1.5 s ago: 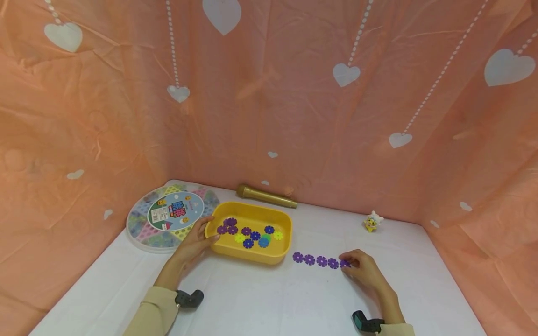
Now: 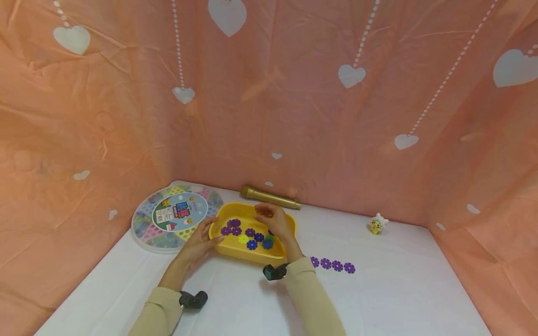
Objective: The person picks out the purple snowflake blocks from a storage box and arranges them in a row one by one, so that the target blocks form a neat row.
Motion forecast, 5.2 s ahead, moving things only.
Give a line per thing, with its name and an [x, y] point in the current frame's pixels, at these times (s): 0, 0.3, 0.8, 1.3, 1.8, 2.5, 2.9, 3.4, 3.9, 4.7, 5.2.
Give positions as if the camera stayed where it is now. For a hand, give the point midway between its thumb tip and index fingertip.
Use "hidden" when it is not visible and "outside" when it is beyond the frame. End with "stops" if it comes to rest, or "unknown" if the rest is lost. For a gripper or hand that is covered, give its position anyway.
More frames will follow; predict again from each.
purple snowflake block: [236, 222] [236, 222] [236, 222] [236, 222] [235, 226] [235, 226] [238, 223] [281, 222] [359, 254] [362, 267] [362, 269]
right hand: [252, 212] [242, 215] [234, 223] [230, 226] [229, 231] [230, 229] [232, 224] [276, 223] [352, 255] [357, 267] [346, 252]

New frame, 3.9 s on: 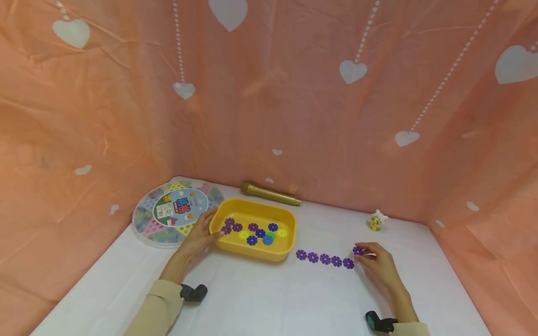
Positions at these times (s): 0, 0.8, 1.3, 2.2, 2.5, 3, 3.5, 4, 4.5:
purple snowflake block: [358, 250] [361, 263] stops
purple snowflake block: [253, 227] [253, 227] [253, 227] [253, 227] [253, 227] [253, 226] [252, 227] [261, 215] [309, 222]
right hand: [352, 251] [356, 263] [345, 249] [257, 209] [248, 214] [246, 225] [246, 228] [255, 217] [304, 223]

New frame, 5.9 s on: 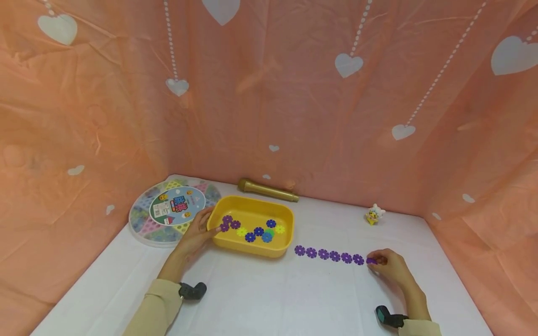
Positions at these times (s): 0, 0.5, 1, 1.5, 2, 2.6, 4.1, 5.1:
purple snowflake block: [235, 224] [235, 224] [235, 224] [235, 224] [235, 224] [235, 225] [241, 218] [293, 218]
right hand: [366, 262] [344, 230] [276, 203] [238, 205] [230, 209] [230, 220] [235, 220] [288, 218]

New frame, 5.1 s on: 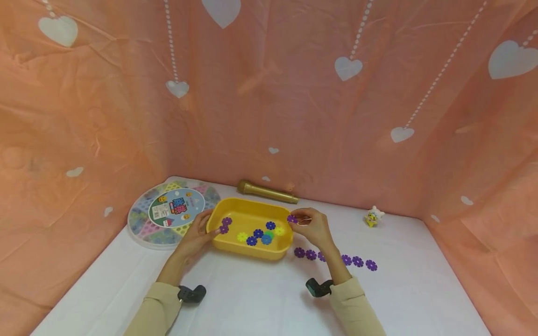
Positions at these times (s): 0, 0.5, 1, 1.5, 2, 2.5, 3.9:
purple snowflake block: [293, 219] [326, 229] [368, 247] [387, 263] stops
right hand: [288, 219] [323, 230] [363, 248] [383, 264] [384, 266] [368, 230] [245, 204]

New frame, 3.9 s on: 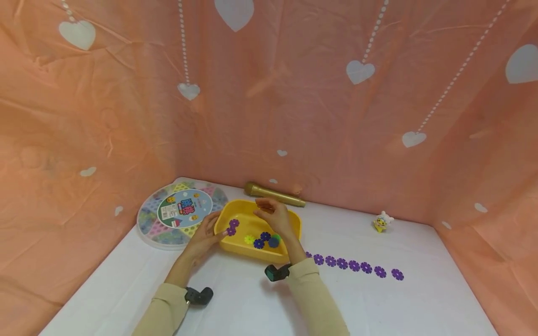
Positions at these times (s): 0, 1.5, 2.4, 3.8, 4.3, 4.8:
purple snowflake block: [234, 223] [233, 224] [235, 230] [305, 223] [351, 236] [402, 261]
right hand: [253, 206] [230, 229] [230, 233] [301, 223] [347, 236] [397, 263]

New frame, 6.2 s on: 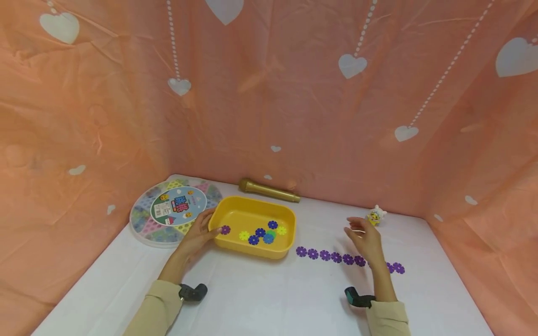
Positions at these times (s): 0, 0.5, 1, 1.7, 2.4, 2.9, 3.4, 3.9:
purple snowflake block: [225, 230] [225, 230] [225, 230] [225, 230] [225, 231] [225, 233] [228, 229] [240, 218]
right hand: [344, 225] [265, 210] [232, 209] [222, 221] [218, 233] [221, 233] [221, 232] [234, 220]

